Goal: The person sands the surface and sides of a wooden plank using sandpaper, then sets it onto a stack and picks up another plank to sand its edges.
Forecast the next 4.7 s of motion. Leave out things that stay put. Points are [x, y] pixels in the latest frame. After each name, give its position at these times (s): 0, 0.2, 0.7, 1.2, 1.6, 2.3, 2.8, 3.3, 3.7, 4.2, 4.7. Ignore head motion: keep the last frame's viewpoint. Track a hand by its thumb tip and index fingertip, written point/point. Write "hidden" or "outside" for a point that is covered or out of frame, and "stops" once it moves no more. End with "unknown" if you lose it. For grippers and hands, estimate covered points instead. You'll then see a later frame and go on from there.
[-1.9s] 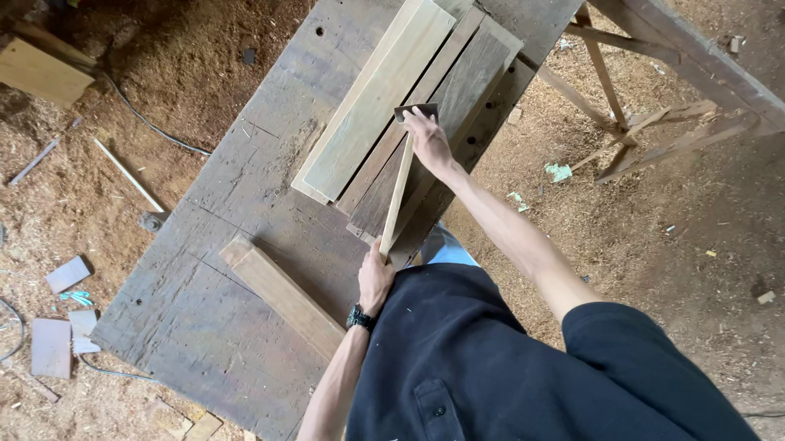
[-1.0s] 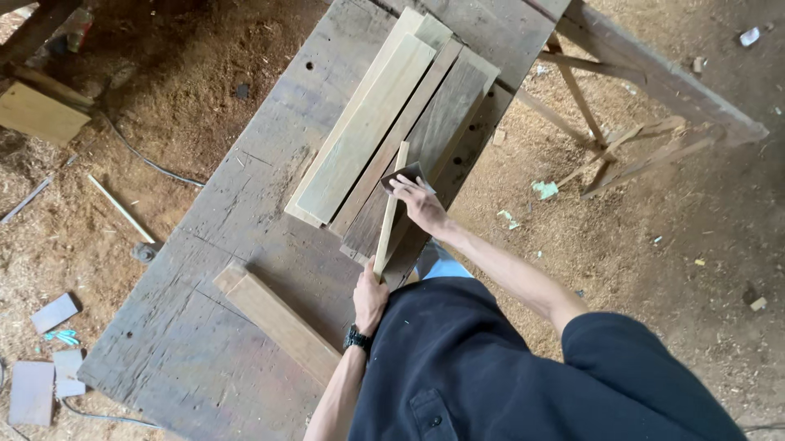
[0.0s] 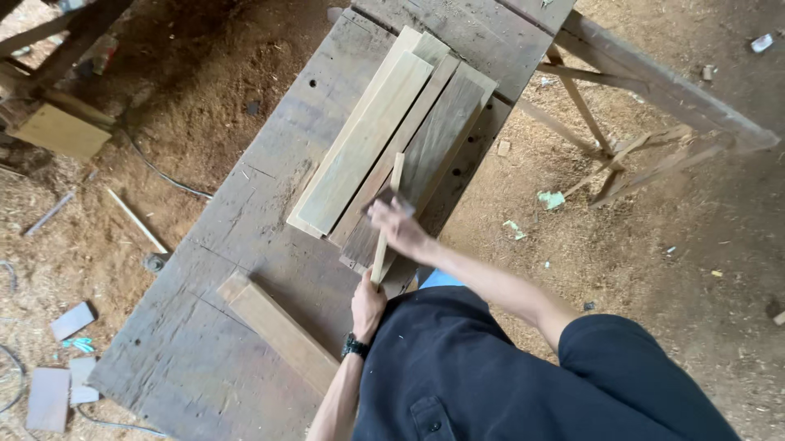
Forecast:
dark sandpaper piece: [388, 205] [393, 227] [386, 222] [384, 208] [397, 196] [385, 220] [384, 222] [392, 227] [386, 213] [394, 188] [400, 176]
right hand: [377, 215]/[370, 219] [384, 241]/[372, 241] [385, 237]/[375, 235] [380, 224]/[371, 219] [392, 210]/[380, 210] [378, 235]/[368, 233] [377, 232]/[370, 236] [394, 238]/[380, 246] [378, 227]/[370, 228] [389, 198]/[377, 196] [397, 191]/[382, 190]

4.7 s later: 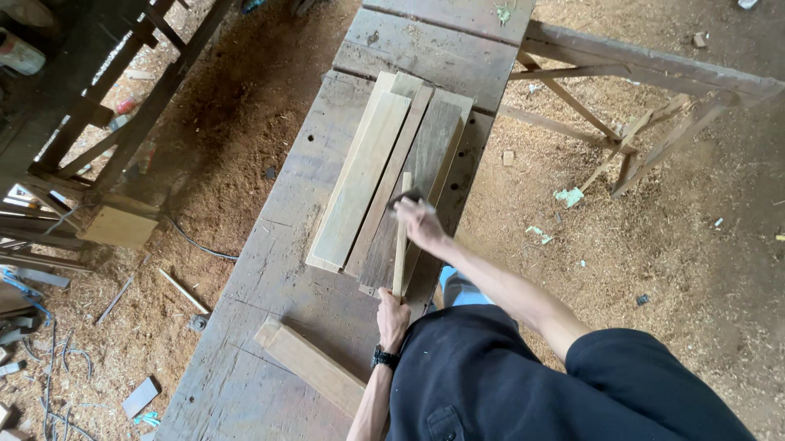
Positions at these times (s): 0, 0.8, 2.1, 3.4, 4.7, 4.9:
dark sandpaper piece: [408, 202] [403, 215] [400, 222] [407, 231] [407, 210] [401, 251]
right hand: [408, 216]/[394, 218] [398, 225]/[391, 229] [397, 233]/[390, 239] [399, 243]/[395, 248] [400, 219]/[398, 229] [399, 261]/[395, 271]

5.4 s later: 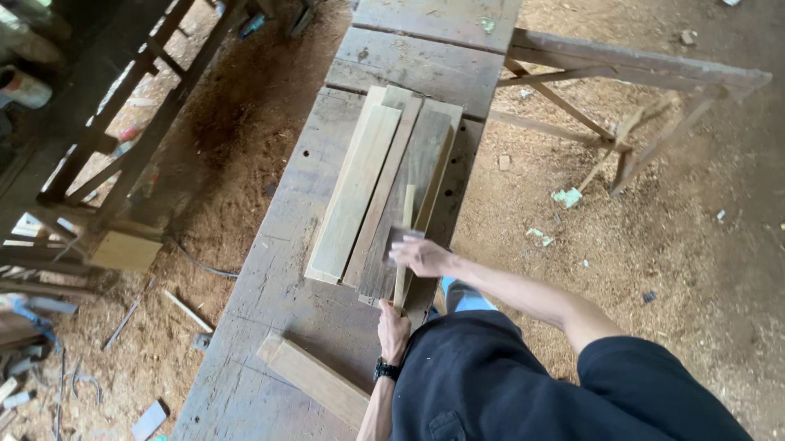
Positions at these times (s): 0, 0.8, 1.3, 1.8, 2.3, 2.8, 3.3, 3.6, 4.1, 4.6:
pale wooden plank: [401, 272] [401, 273] [401, 274] [405, 278] [406, 282] [404, 286] [402, 297] [393, 299] [393, 300] [387, 310]
dark sandpaper piece: [404, 245] [403, 248] [408, 223] [410, 223] [405, 236] [408, 252] [410, 282] [431, 222] [429, 219] [419, 225]
left hand: [400, 310]/[392, 305] [400, 312]/[392, 306] [401, 314]/[394, 308] [402, 319]/[395, 312] [415, 310]/[403, 315] [410, 317]/[403, 325] [412, 326]/[382, 326] [402, 332]/[370, 330] [404, 337]/[371, 332] [394, 346]/[362, 343]
right hand: [400, 256]/[394, 262] [406, 256]/[397, 266] [405, 234]/[398, 240] [408, 240]/[403, 248] [405, 257]/[399, 252] [410, 270]/[395, 274] [416, 289]/[395, 291] [423, 229]/[425, 241] [421, 227]/[408, 230] [415, 230]/[407, 238]

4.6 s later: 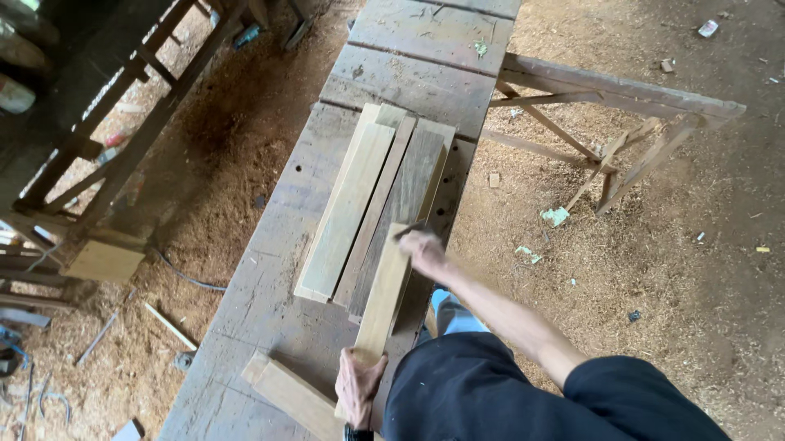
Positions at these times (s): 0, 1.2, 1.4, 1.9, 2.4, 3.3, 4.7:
pale wooden plank: [378, 318] [391, 324] [389, 327] [396, 292] [399, 311] [397, 320] [396, 317]
dark sandpaper piece: [413, 235] [407, 257] [398, 289] [394, 274] [393, 282] [415, 236] [409, 252]
left hand: [383, 355]/[351, 351] [399, 364]/[371, 355] [398, 369]/[367, 358] [399, 341]/[370, 334] [404, 360]/[374, 353] [408, 363]/[376, 359] [409, 355]/[378, 352]
right hand: [409, 240]/[401, 248] [400, 273]/[384, 273] [399, 298]/[385, 305] [402, 289]/[388, 286] [392, 295]/[385, 294] [404, 250]/[396, 248] [412, 267]/[397, 265]

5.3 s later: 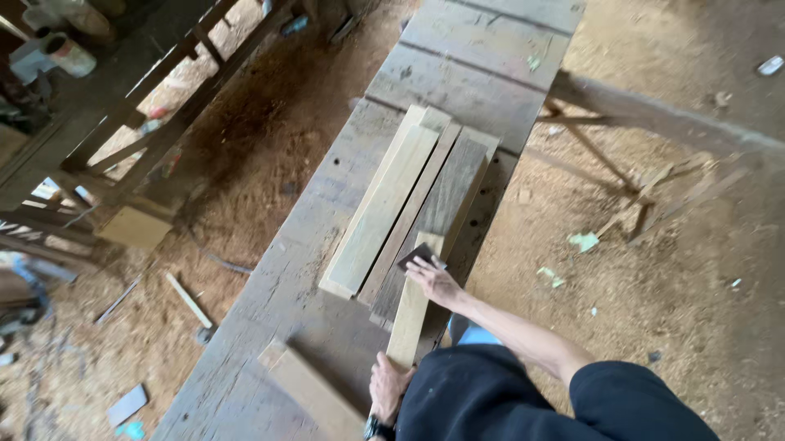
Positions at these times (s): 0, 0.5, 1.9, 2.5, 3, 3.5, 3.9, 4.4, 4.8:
pale wooden plank: [407, 325] [400, 328] [407, 329] [404, 323] [405, 327] [400, 326] [405, 322] [390, 327] [392, 328]
dark sandpaper piece: [420, 261] [407, 264] [428, 230] [419, 250] [415, 261] [416, 251] [430, 238] [407, 281] [411, 301]
right hand: [420, 278]/[406, 272] [408, 281]/[396, 275] [429, 247]/[413, 233] [429, 265]/[411, 259] [420, 274]/[404, 269] [417, 268]/[409, 261] [431, 249]/[423, 247] [413, 296]/[397, 297] [419, 322]/[402, 314]

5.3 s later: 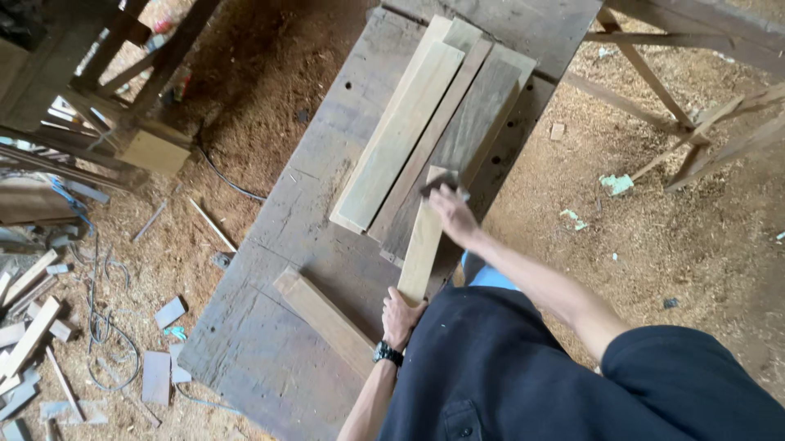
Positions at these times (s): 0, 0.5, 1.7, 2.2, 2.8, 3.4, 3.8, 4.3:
dark sandpaper piece: [442, 187] [448, 173] [441, 207] [437, 214] [436, 210] [452, 192] [449, 204] [431, 201]
right hand: [442, 206]/[424, 200] [451, 191]/[435, 184] [453, 223]/[436, 219] [447, 232]/[430, 227] [445, 227]/[431, 224] [453, 205]/[440, 201] [449, 224]/[437, 216] [435, 218]/[418, 215]

